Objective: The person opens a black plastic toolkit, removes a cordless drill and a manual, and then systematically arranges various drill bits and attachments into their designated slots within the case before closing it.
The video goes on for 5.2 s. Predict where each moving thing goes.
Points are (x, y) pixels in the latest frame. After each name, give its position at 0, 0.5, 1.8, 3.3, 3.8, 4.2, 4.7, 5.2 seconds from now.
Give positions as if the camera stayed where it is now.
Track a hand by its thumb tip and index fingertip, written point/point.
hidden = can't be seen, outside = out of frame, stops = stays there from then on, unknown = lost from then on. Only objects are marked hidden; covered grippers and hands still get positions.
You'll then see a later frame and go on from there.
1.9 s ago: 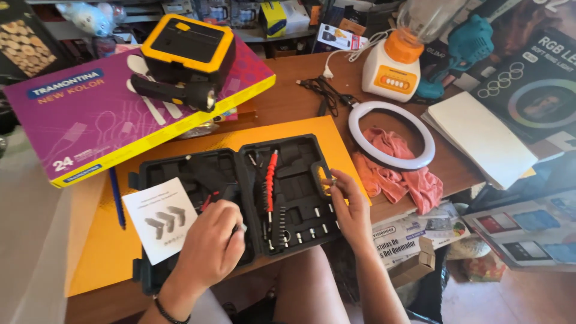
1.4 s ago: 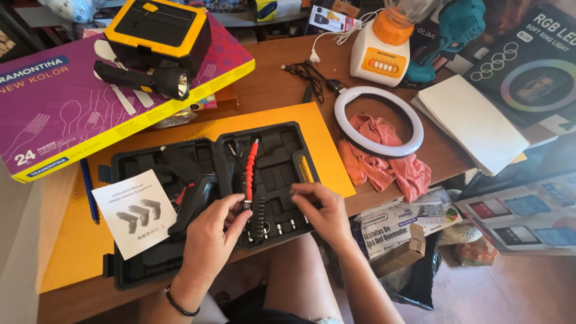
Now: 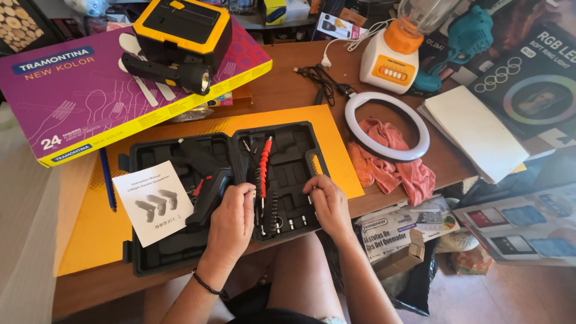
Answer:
black cordless drill with red trigger: (207, 178) (207, 178) (207, 178) (207, 178) (209, 179) (231, 157) (301, 136) (322, 143)
white instruction manual: (154, 202) (154, 202) (154, 202) (154, 202) (158, 200) (113, 198) (105, 192) (98, 197)
small coiled black cable: hidden hidden hidden hidden hidden (78, 220) (100, 198) (85, 224)
black strip of screwdriver bits: (275, 209) (274, 210) (286, 160) hidden (286, 166) stops
left hand: (250, 195)/(253, 187) (246, 198)/(248, 187) (250, 213)/(252, 205) (165, 216)/(168, 206) (142, 205)/(125, 207) (94, 205)/(74, 199) (105, 197)/(84, 177) (227, 190)/(211, 171)
right hand: (316, 189)/(306, 192) (271, 211)/(281, 207) (291, 166)/(292, 165) (251, 183)/(257, 172) (193, 177)/(227, 160) (217, 155)/(242, 143) (295, 130)/(301, 116) (322, 136)/(322, 130)

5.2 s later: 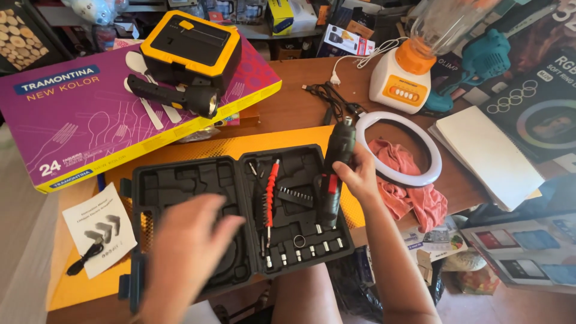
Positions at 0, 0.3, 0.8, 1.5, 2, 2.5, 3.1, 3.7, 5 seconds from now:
black plastic tool case: (243, 221) (243, 221) (243, 221) (243, 221) (243, 221) (243, 221) (243, 221) (243, 221) (238, 202)
black cordless drill with red trigger: (336, 169) (337, 186) (332, 202) (328, 203) (333, 202) (328, 200) (324, 199) (308, 201) (281, 163)
red flexible extension shaft: (270, 193) (270, 193) (276, 185) (181, 196) stops
left hand: (237, 221)/(221, 200) (273, 226)/(264, 198) (267, 206)/(263, 196) (178, 211)/(163, 195) (265, 175)/(263, 174) (268, 163)/(262, 166) (266, 167)/(264, 169) (199, 202)/(188, 198) (279, 189)/(271, 159)
right hand: (336, 162)/(336, 155) (333, 181)/(338, 170) (328, 194)/(331, 188) (327, 196)/(327, 187) (328, 193)/(330, 187) (324, 193)/(327, 187) (321, 192)/(326, 188) (302, 194)/(318, 191) (309, 137)/(312, 138)

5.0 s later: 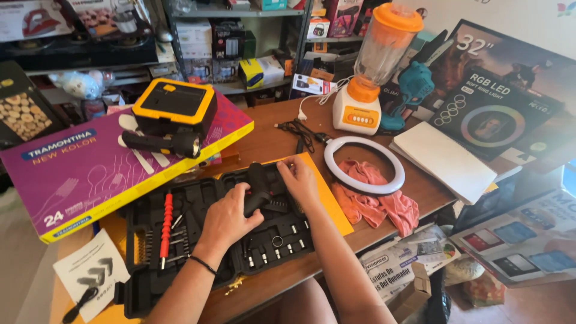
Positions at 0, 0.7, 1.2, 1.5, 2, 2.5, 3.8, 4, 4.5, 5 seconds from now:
black cordless drill with red trigger: (256, 189) (244, 179) (246, 172) (246, 174) (248, 178) (247, 180) (244, 187) stops
black strip of screwdriver bits: (276, 205) (276, 205) (276, 205) (276, 205) (276, 205) (276, 205) (252, 216) (249, 221) (247, 223) (99, 288)
left hand: (259, 213)/(248, 188) (252, 201)/(238, 175) (248, 177)/(243, 176) (238, 178)/(231, 177) (239, 183)/(228, 175) (241, 183)/(231, 172) (221, 194)/(216, 174) (171, 229)/(173, 209) (165, 261)/(163, 246) (140, 263)/(132, 241)
right hand: (279, 164)/(282, 165) (298, 177)/(290, 165) (267, 171)/(266, 147) (270, 170)/(273, 151) (274, 171)/(273, 157) (273, 172)/(273, 158) (281, 217)/(283, 207) (282, 221)/(284, 210) (286, 215)/(289, 206) (221, 245)/(220, 229)

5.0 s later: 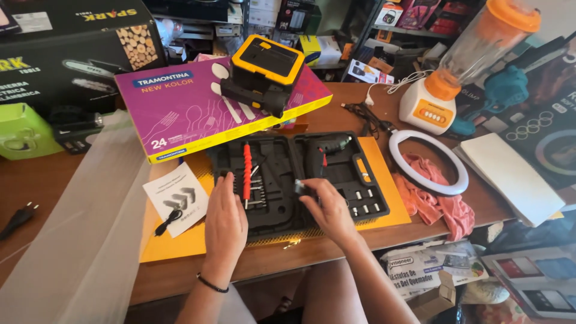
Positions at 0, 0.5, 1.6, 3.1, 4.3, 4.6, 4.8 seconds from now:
black strip of screwdriver bits: (301, 187) (318, 173) (300, 192) (306, 185) (317, 179) stops
black strip of screwdriver bits: hidden hidden hidden (237, 185) (270, 186) (281, 183) (284, 190)
left hand: (235, 196)/(231, 175) (235, 193)/(232, 174) (228, 194)/(223, 172) (240, 199)/(231, 186) (278, 192)/(271, 185) (288, 186)/(280, 176) (288, 199)/(286, 186)
right hand: (302, 198)/(303, 184) (317, 186)/(319, 165) (294, 202)/(288, 190) (306, 193)/(300, 180) (317, 187)/(321, 172) stops

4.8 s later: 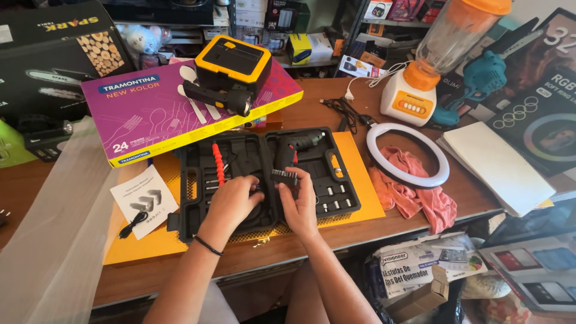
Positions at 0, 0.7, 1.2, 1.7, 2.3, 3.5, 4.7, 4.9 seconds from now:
black strip of screwdriver bits: (284, 176) (286, 176) (285, 176) (286, 176) (285, 175) (269, 185) (229, 224) (226, 224)
left hand: (259, 197)/(258, 184) (261, 203)/(258, 182) (264, 203)/(260, 185) (266, 199)/(267, 187) (265, 199)/(265, 186) (193, 194)/(200, 181) stops
right hand: (283, 185)/(287, 169) (285, 185)/(289, 170) (285, 185)/(288, 169) (285, 185)/(289, 170) (284, 185)/(287, 170) (276, 188)/(276, 178) (235, 226)/(238, 223) (235, 226)/(235, 220)

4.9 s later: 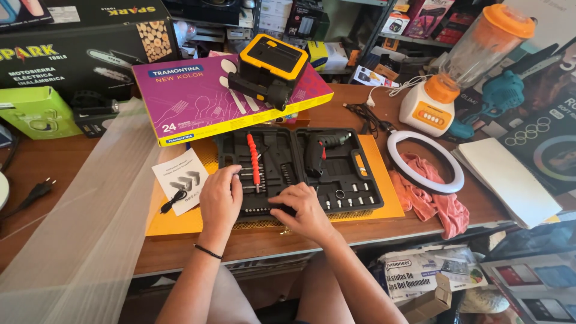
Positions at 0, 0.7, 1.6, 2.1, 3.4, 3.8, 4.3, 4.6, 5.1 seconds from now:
silver metal bit extension: hidden hidden hidden hidden (352, 124) (339, 142) (334, 164) (336, 162) (336, 157)
left hand: (234, 176)/(240, 168) (236, 177)/(240, 169) (239, 176)/(242, 171) (295, 173)/(297, 165) (361, 168)/(360, 165) (374, 224)/(381, 216) (371, 221)/(377, 207) (356, 204)/(354, 193) (344, 199)/(341, 196)
right hand: (271, 212)/(271, 206) (279, 219)/(278, 205) (316, 198)/(314, 186) (318, 201)/(314, 189) (351, 131)/(350, 114) (340, 147)/(336, 138) (334, 166)/(335, 161) (336, 162)/(334, 156) (337, 156)/(336, 152)

